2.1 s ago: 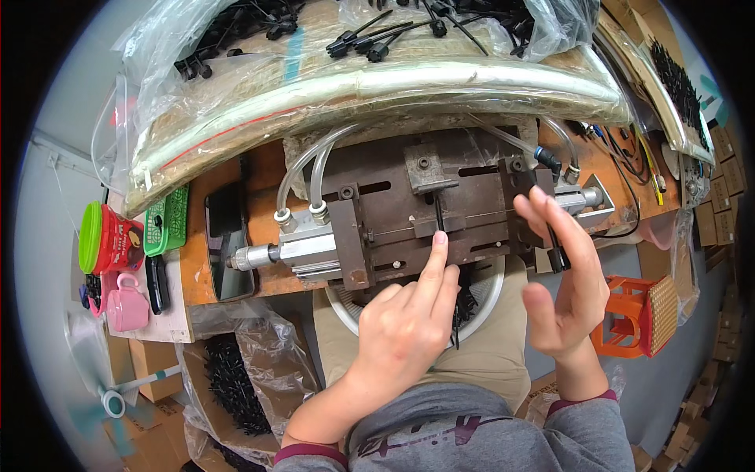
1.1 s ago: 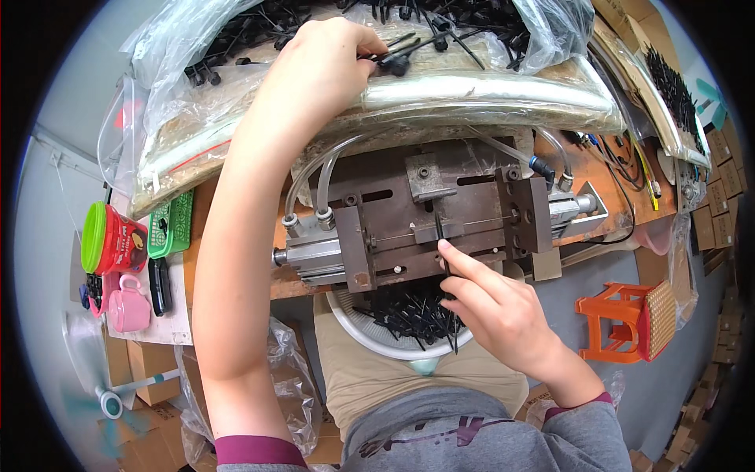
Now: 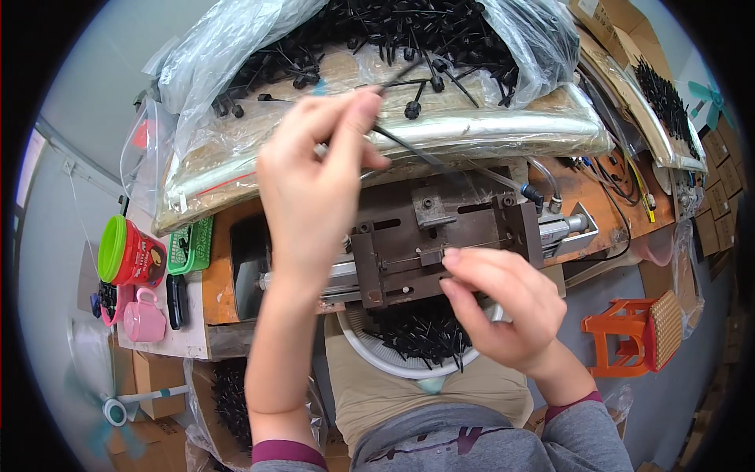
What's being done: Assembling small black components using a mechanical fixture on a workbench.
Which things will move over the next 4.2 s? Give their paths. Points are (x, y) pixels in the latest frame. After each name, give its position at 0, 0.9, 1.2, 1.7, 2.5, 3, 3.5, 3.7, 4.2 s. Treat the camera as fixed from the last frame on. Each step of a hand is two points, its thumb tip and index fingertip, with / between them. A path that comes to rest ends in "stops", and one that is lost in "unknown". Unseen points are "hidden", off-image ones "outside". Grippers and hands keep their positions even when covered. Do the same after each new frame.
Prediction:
black plastic stem with cap: (407, 147) (470, 265) (442, 248) (438, 257) hidden hidden hidden hidden hidden
black plastic stem with cap: (383, 88) (435, 302) (403, 292) (416, 268) (442, 248) hidden hidden hidden hidden
black plastic stem with cap: (416, 100) (416, 100) (416, 100) (416, 100) (460, 283) (440, 252) hidden hidden hidden
black plastic stem with cap: hidden (381, 90) (381, 90) (381, 90) (468, 260) (513, 280) (486, 270) (442, 250) hidden
black plastic stem with cap: (433, 74) (433, 74) (433, 74) (433, 74) (433, 74) (433, 74) (433, 74) (441, 85) (417, 119)
left hand: (368, 108)/(378, 102) (425, 315)/(425, 293) (415, 328)/(392, 257) (434, 333)/(424, 306) (459, 314)/(444, 273) (448, 315)/(450, 296) (463, 259)/(455, 233) (441, 89)/(440, 70) (423, 166)/(420, 139)
right hand: (447, 280)/(454, 259) (468, 315)/(479, 296) (461, 309)/(462, 300) (454, 122)/(446, 110) (474, 279)/(459, 243) (485, 307)/(490, 230) (484, 311)/(491, 292) (462, 315)/(465, 304) (454, 249)/(467, 227)

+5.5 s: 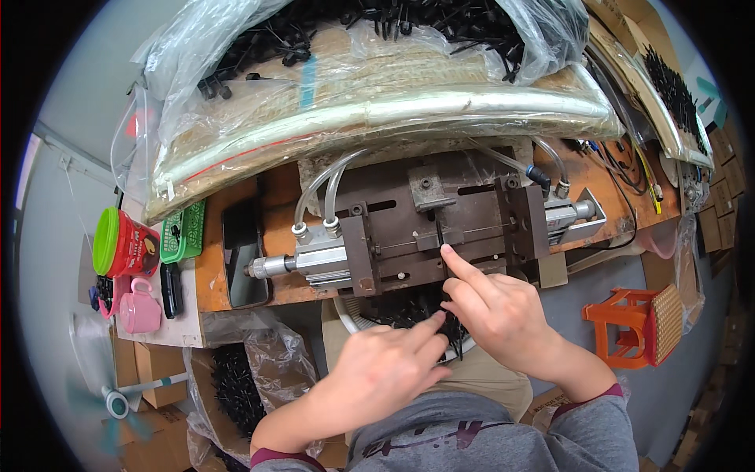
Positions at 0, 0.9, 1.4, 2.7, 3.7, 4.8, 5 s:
black plastic stem with cap: (441, 238) (442, 242) (468, 303) hidden hidden hidden hidden
clear plastic bag of black parts: (366, 26) (369, 19) (367, 32) outside outside stops
left hand: (441, 371)/(438, 346) (172, 66)/(165, 79) (174, 27)/(185, 33) (262, 19)/(260, 16) (351, 126)/(299, 45) (351, 239)/(348, 220) (350, 75)/(335, 47)
right hand: (461, 307)/(462, 296) (453, 305)/(459, 286) (471, 357)/(480, 331) (415, 146)/(418, 118) (485, 310)/(476, 299) (441, 297)/(443, 280) (435, 101)/(450, 76)

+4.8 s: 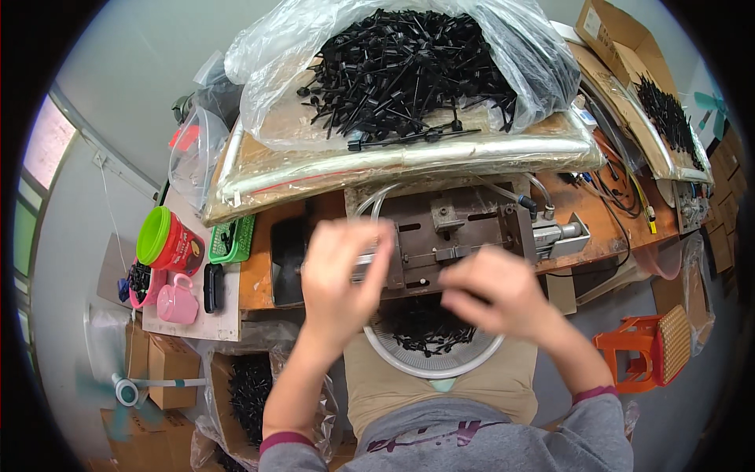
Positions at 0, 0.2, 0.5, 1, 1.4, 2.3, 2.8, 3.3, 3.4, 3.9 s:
black plastic stem with cap: hidden hidden (403, 120) (405, 137) (453, 253) hidden hidden hidden hidden hidden
black plastic stem with cap: hidden (448, 125) (457, 130) (452, 132) (461, 134) (452, 247) (455, 247) hidden hidden hidden
black plastic stem with cap: hidden hidden hidden hidden hidden hidden (446, 92) (474, 257) (468, 257) (453, 245)
black plastic stem with cap: hidden hidden hidden hidden hidden hidden (436, 73) (446, 234) (430, 227) (431, 235)
left hand: (386, 247)/(386, 231) (389, 126)/(378, 103) (402, 122)/(399, 105) (416, 185)/(416, 152) (461, 308)/(459, 292) (441, 123)/(461, 103) (450, 72)/(451, 70) (450, 242)/(455, 238) (435, 242)/(441, 228) (421, 287)/(417, 231)
right hand: (452, 295)/(454, 281) (449, 148)/(460, 128) (442, 139)/(460, 123) (439, 142)/(454, 128) (449, 139)/(468, 129) (474, 305)/(466, 289) (464, 286)/(467, 260) (477, 300)/(476, 279) (473, 306)/(475, 287) (467, 298)/(467, 281)

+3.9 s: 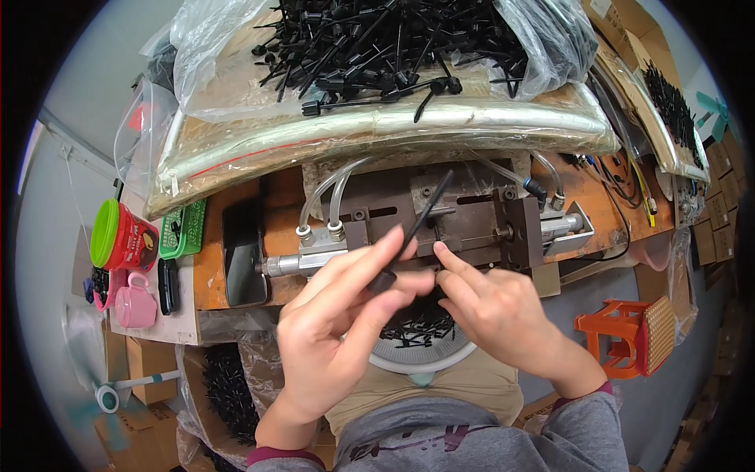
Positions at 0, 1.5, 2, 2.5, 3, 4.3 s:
black plastic stem with cap: (413, 234) (435, 239) hidden hidden hidden hidden
black plastic stem with cap: hidden (415, 77) (449, 129) (430, 237) hidden hidden
black plastic stem with cap: (449, 78) (449, 78) (449, 78) (449, 85) (469, 208) (436, 236)
left hand: (399, 304)/(393, 229) (404, 92)/(384, 83) (424, 149)/(414, 154) (437, 304)/(437, 285) (377, 209)/(371, 183) (368, 77)/(364, 70)
right hand: (453, 301)/(454, 282) (453, 304)/(452, 292) (452, 276)/(458, 254) (457, 103)/(452, 85) (437, 251)/(455, 226) (448, 297)/(454, 296)

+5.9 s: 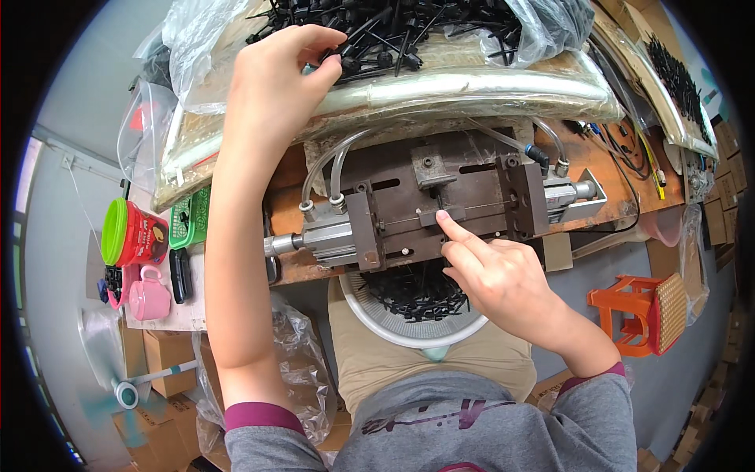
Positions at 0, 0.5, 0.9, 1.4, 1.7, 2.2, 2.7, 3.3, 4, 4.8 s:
black plastic stem with cap: (348, 42) (441, 215) (446, 200) hidden hidden hidden hidden hidden hidden hidden
black plastic stem with cap: hidden hidden (468, 50) (442, 215) (443, 205) hidden hidden hidden hidden hidden
black plastic stem with cap: hidden hidden hidden hidden (434, 59) (477, 230) (441, 216) hidden hidden hidden
black plastic stem with cap: hidden hidden hidden hidden hidden hidden (395, 105) (441, 202) hidden hidden
black plastic stem with cap: hidden hidden hidden hidden hidden hidden hidden (453, 50) (449, 223) hidden
black plastic stem with cap: hidden hidden hidden hidden hidden hidden hidden (439, 39) (497, 178) (494, 211)
left hand: (332, 59)/(333, 36) (450, 285)/(447, 267) (461, 275)/(455, 245) (455, 279)/(454, 258) (453, 271)/(452, 252) (367, 81)/(351, 54) (405, 128)/(397, 86) (442, 271)/(447, 250) (463, 281)/(452, 261) (438, 225)/(432, 197)
right hand: (458, 274)/(458, 258) (422, 41)/(412, 37) (464, 43)/(468, 45) (428, 54)/(433, 41) (429, 65)/(434, 60) (470, 269)/(482, 247) (447, 272)/(464, 247) (471, 62)/(468, 51) (505, 179)/(481, 153) (495, 251)/(499, 230)

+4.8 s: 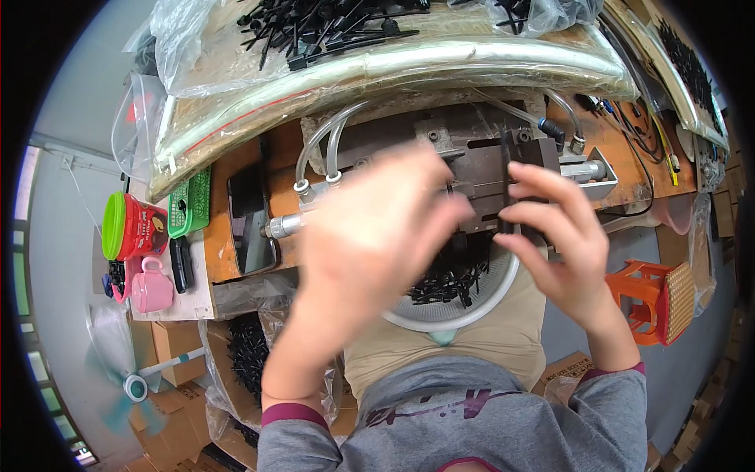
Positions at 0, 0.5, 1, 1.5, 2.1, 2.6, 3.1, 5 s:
black plastic stem with cap: (506, 189) (448, 183) hidden hidden hidden hidden hidden hidden
black plastic stem with cap: hidden (344, 63) (445, 188) (448, 186) hidden hidden hidden hidden
black plastic stem with cap: hidden hidden (321, 35) (471, 72) (448, 180) hidden hidden hidden
black plastic stem with cap: hidden hidden hidden (352, 33) (366, 32) (448, 195) hidden hidden
black plastic stem with cap: hidden hidden hidden (430, 20) (430, 20) (421, 2) (496, 49) (453, 207)
left hand: (445, 204)/(436, 173) (336, 89)/(327, 60) (459, 264)/(457, 245) (468, 252)/(459, 222) (392, 41)/(379, 30) (462, 275)/(459, 253) (471, 241)/(467, 201) (446, 267)/(450, 239)
right hand: (507, 233)/(513, 210) (472, 252)/(475, 242) (314, 53)/(352, 31) (487, 102)/(483, 76) (468, 250)/(471, 243) outside (489, 36)/(477, 38) (355, 65)/(363, 39)

